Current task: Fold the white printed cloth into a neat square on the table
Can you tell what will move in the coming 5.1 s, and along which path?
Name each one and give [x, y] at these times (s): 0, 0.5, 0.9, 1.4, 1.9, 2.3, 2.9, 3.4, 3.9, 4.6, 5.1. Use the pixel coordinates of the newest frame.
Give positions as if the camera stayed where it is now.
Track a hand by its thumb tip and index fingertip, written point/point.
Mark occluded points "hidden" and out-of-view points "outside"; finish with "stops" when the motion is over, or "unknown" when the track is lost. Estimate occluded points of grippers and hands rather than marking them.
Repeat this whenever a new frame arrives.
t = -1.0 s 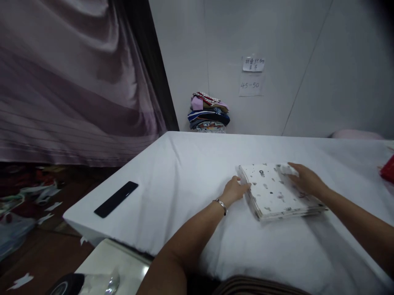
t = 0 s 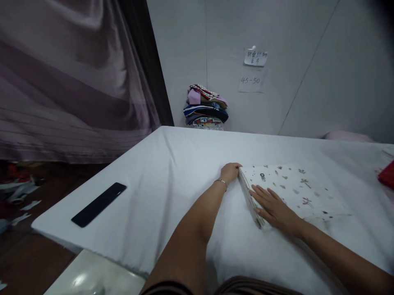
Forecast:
white printed cloth: [289, 193] [289, 193] [289, 193] [289, 193] [289, 193] [289, 193] [289, 193] [289, 193] [292, 193] [296, 193] [298, 192]
left hand: [238, 170]/[243, 168] [240, 178]/[239, 178] [253, 179]/[248, 183] [250, 175]/[241, 175] [244, 169]/[238, 167] [257, 170]/[249, 162] [271, 194]/[267, 183] [283, 216]/[282, 201] [272, 231]/[282, 214] [267, 227]/[281, 211] [273, 215]/[286, 200]

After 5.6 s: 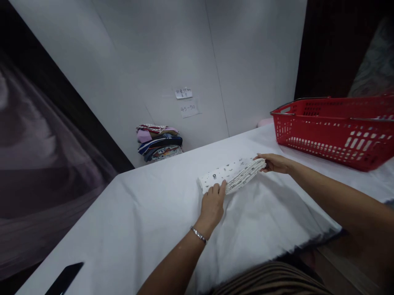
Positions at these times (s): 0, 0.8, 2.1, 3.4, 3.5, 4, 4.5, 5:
white printed cloth: [232, 175] [233, 192] [230, 191] stops
left hand: [215, 200]/[225, 182] [203, 183]/[205, 175] [203, 182]/[200, 185] [223, 185]/[220, 178] [224, 186]/[216, 177] [222, 186]/[214, 177] unknown
right hand: [257, 156]/[253, 160] [240, 160]/[242, 162] [227, 168]/[228, 171] [224, 170]/[225, 173] [224, 169]/[225, 172] [221, 184]/[216, 176] [225, 176]/[223, 168] [230, 171]/[231, 164]

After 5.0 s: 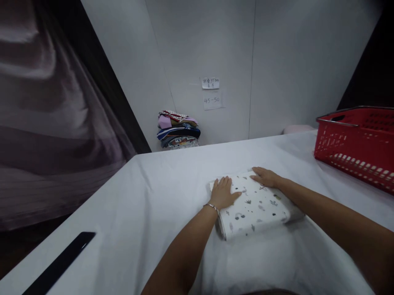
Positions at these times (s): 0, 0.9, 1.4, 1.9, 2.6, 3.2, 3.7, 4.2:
left hand: [241, 192]/[231, 179] [211, 181]/[209, 180] [212, 183]/[211, 184] [213, 183]/[213, 183] [213, 183]/[214, 182] [213, 182]/[214, 180] [231, 189]/[227, 180] unknown
right hand: [251, 177]/[252, 169] [243, 186]/[240, 175] [243, 187]/[240, 175] [244, 187]/[240, 176] [232, 180]/[229, 175] [230, 179]/[229, 180] [237, 173]/[235, 172] [251, 171]/[250, 174]

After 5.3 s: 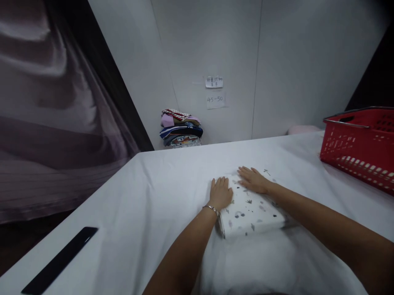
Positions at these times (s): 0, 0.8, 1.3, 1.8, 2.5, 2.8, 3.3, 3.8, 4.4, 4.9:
white printed cloth: [248, 202] [255, 203] [257, 204] [256, 202] [235, 149] [233, 191] [235, 194] stops
left hand: [231, 188]/[229, 179] [229, 181]/[225, 184] [230, 182]/[227, 182] unknown
right hand: [240, 184]/[236, 173] [252, 179]/[249, 175] [255, 181]/[253, 177] [258, 178]/[254, 174] [256, 154]/[252, 149] [262, 203]/[253, 201] [266, 209]/[255, 203] [254, 209]/[248, 206] [252, 206]/[247, 206] [250, 207]/[245, 205]

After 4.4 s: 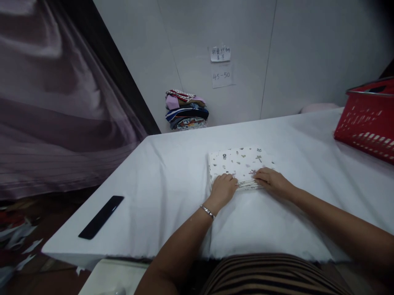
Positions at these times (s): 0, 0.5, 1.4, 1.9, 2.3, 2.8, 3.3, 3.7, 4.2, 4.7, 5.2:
left hand: [238, 186]/[236, 186] [235, 183]/[234, 185] [238, 187]/[238, 186] [237, 186]/[237, 187] [237, 186]/[238, 186] [238, 187]/[238, 186] [239, 189]/[237, 190] [214, 193]/[215, 191] [216, 195]/[212, 192] [211, 190]/[213, 193] [211, 193]/[214, 191]
right hand: [256, 180]/[251, 181] [255, 181]/[250, 180] [256, 183]/[249, 183] [275, 182]/[267, 178] [286, 171]/[287, 182] [277, 175]/[287, 183] [264, 186]/[259, 179] [260, 187]/[255, 183] [220, 190]/[218, 189] [220, 186]/[220, 189] [218, 192]/[218, 191]

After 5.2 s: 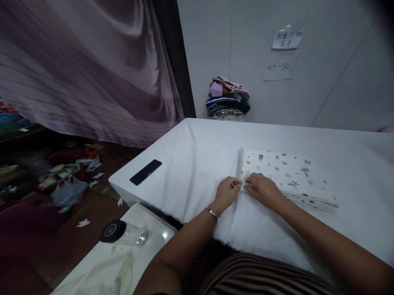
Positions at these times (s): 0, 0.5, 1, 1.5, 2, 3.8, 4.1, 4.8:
white printed cloth: [285, 177] [285, 177] [285, 177] [285, 177] [285, 177] [285, 175] [297, 175] [299, 174]
left hand: [239, 185]/[241, 184] [241, 186]/[241, 187] [239, 187]/[240, 186] [237, 184]/[238, 182] [240, 183]/[237, 179] [250, 157]/[245, 153] [264, 161]/[254, 156] [255, 160]/[256, 160]
right hand: [246, 186]/[246, 185] [246, 183]/[247, 187] [247, 189]/[247, 189] [246, 187]/[244, 189] [274, 187]/[266, 183] [305, 159]/[313, 151] [315, 156]/[323, 150] [259, 163]/[262, 164]

